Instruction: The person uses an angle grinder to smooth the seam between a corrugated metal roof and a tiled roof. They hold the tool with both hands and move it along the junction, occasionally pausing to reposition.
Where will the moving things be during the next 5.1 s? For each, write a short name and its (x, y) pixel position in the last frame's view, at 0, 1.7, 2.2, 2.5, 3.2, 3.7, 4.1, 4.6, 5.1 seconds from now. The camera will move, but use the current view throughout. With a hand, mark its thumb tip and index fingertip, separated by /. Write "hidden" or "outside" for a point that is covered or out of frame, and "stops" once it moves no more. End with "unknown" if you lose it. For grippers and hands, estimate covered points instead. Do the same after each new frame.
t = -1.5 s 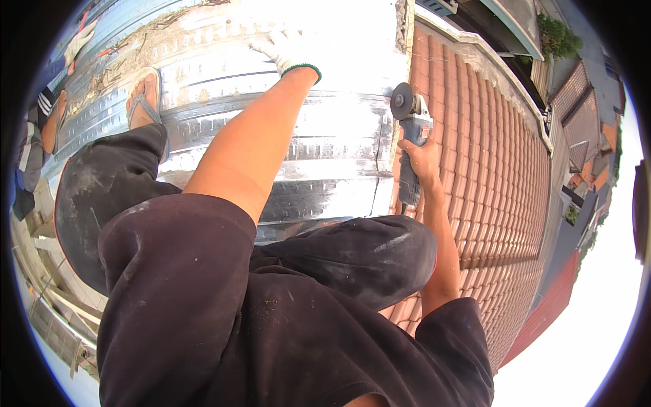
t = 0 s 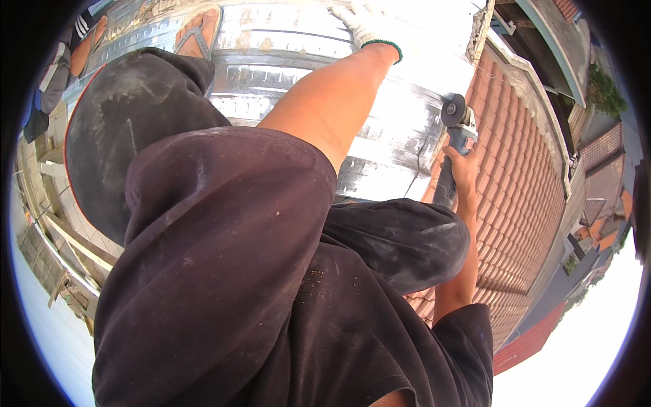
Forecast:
right hand: (446, 148)/(452, 144) (447, 148)/(452, 148) (446, 153)/(452, 151) (444, 151)/(447, 153) (443, 150)/(446, 154) (443, 154)/(446, 156) (455, 147)/(459, 147) (452, 141)/(456, 142) (453, 134)/(461, 129)

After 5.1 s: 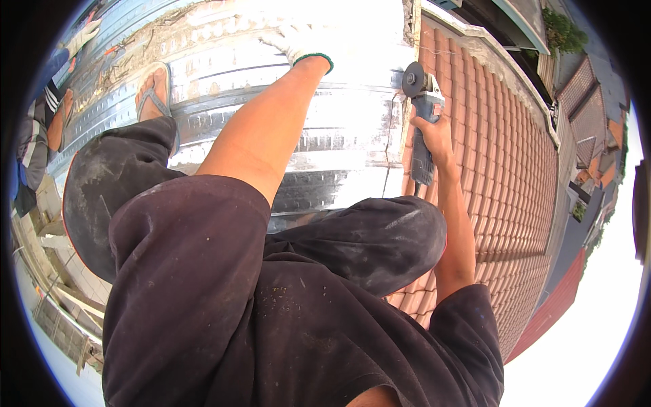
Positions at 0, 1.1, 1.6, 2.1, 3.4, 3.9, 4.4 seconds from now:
angle grinder: (424, 117) (426, 112) (427, 106) (426, 97) (429, 91) (428, 85) (427, 85)
right hand: (414, 121)/(422, 114) (417, 114)/(421, 114) (417, 109)/(421, 110) (417, 98)/(420, 101) (417, 92)/(420, 94) (418, 84)/(421, 91) (418, 84)/(421, 90)

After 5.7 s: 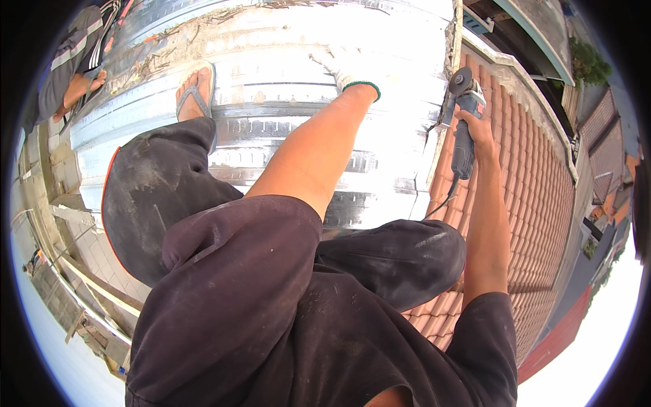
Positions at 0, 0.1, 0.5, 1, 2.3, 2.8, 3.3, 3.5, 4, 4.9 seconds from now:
angle grinder: (466, 117) (482, 125) (517, 160) (501, 177) (474, 150) (413, 84) (389, 74) stops
narrow corrugated metal strip: (433, 146) (433, 146) (433, 146) (433, 146) (433, 146) (433, 146) (433, 143) (444, 155) (441, 157) (422, 158)
left hand: (389, 71)/(363, 40) (395, 74)/(367, 42) (389, 78)/(356, 39) (442, 117)/(417, 87) (450, 194)/(445, 180) (410, 124)/(403, 112) (388, 109)/(381, 102) (388, 106)/(380, 100) stops
right hand: (458, 111)/(460, 116) (474, 120)/(473, 126) (518, 152)/(508, 150) (504, 167)/(491, 167) (484, 155)/(459, 140) (453, 200)/(451, 199) (406, 211)/(409, 211) (411, 223)/(412, 222) (412, 237)/(412, 235) (427, 235)/(431, 229)

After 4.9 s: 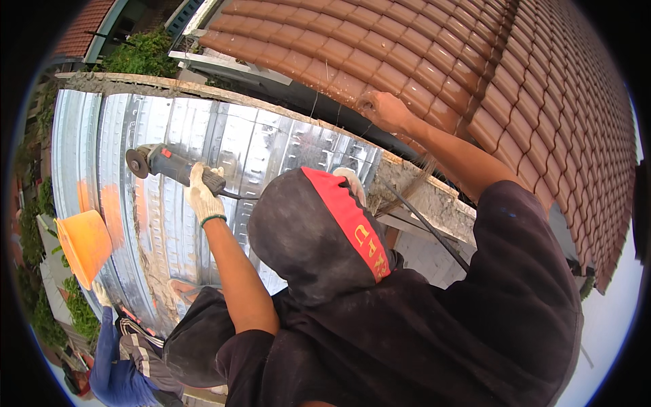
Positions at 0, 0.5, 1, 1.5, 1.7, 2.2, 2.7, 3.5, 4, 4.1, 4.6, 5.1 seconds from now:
narrow corrugated metal strip: (259, 117) (259, 117) (253, 115) (252, 113) (225, 132) (244, 121) (234, 115) (245, 132) (265, 121) (270, 128) stops
left hand: (199, 164)/(201, 166) (199, 165)/(198, 167) (199, 165)/(200, 167) (201, 164)/(199, 165) (199, 167)/(198, 168) (200, 165)/(199, 168) (198, 176)/(188, 192) (351, 155)/(332, 152) (353, 159)/(351, 143) (355, 159)/(357, 141) (369, 156)/(373, 148) (370, 154)/(371, 151)
right hand: (362, 113)/(359, 104) (340, 150)/(343, 136) (342, 146)/(341, 131) (312, 139)/(321, 134) (339, 158)/(346, 154) (311, 128)/(320, 120) (321, 101)/(323, 85) (391, 92)/(395, 83) (410, 105)/(415, 96) (408, 107)/(412, 98) (405, 109)/(411, 99) (410, 114)/(414, 104)

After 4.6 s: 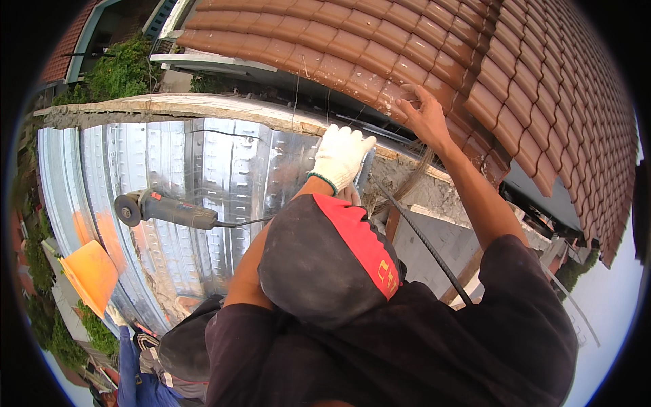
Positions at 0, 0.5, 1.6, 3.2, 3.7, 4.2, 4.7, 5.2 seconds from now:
narrow corrugated metal strip: (254, 130) (252, 132) (251, 129) (262, 112) (274, 102) (262, 110) (251, 136) (251, 130)
left hand: (362, 154)/(366, 145) (363, 151)/(363, 148) (332, 148)/(330, 148) (345, 135)/(336, 135) (353, 138)/(347, 137) (340, 132)/(325, 135) (330, 158)/(324, 154) (334, 148)/(330, 145)
right hand: (397, 102)/(403, 88) (403, 106)/(407, 94) (388, 100)/(392, 88) (407, 73)/(406, 69) (413, 35)/(411, 35) (408, 86)/(409, 81) (370, 155)/(370, 141) (364, 160)/(368, 146)

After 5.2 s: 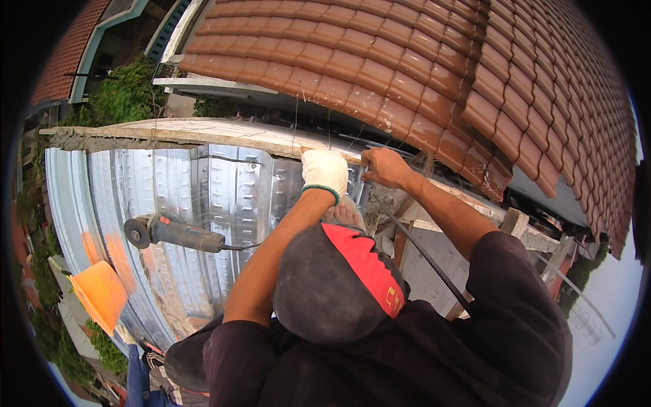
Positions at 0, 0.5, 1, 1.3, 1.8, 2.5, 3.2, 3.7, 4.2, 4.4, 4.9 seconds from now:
narrow corrugated metal strip: (254, 156) (250, 160) (251, 163) (251, 157) (244, 158) (298, 97) (322, 98) (248, 136) (257, 139) (273, 127) (276, 126)
left hand: (334, 170)/(330, 167) (327, 177)/(323, 174) (321, 193)/(317, 184) (323, 187)/(319, 177) (315, 172)/(304, 168) (356, 135)/(345, 135) (373, 154)/(365, 148) (326, 150)/(304, 148) (330, 165)/(328, 164) (333, 184)/(330, 178) (347, 164)/(339, 164)
right hand: (365, 180)/(368, 166) (364, 180)/(366, 166) (360, 185)/(364, 172) (364, 180)/(365, 164) (344, 150)/(346, 139) (403, 126)/(387, 131) (364, 170)/(358, 156) (331, 151)/(337, 140) (361, 177)/(362, 167) stops

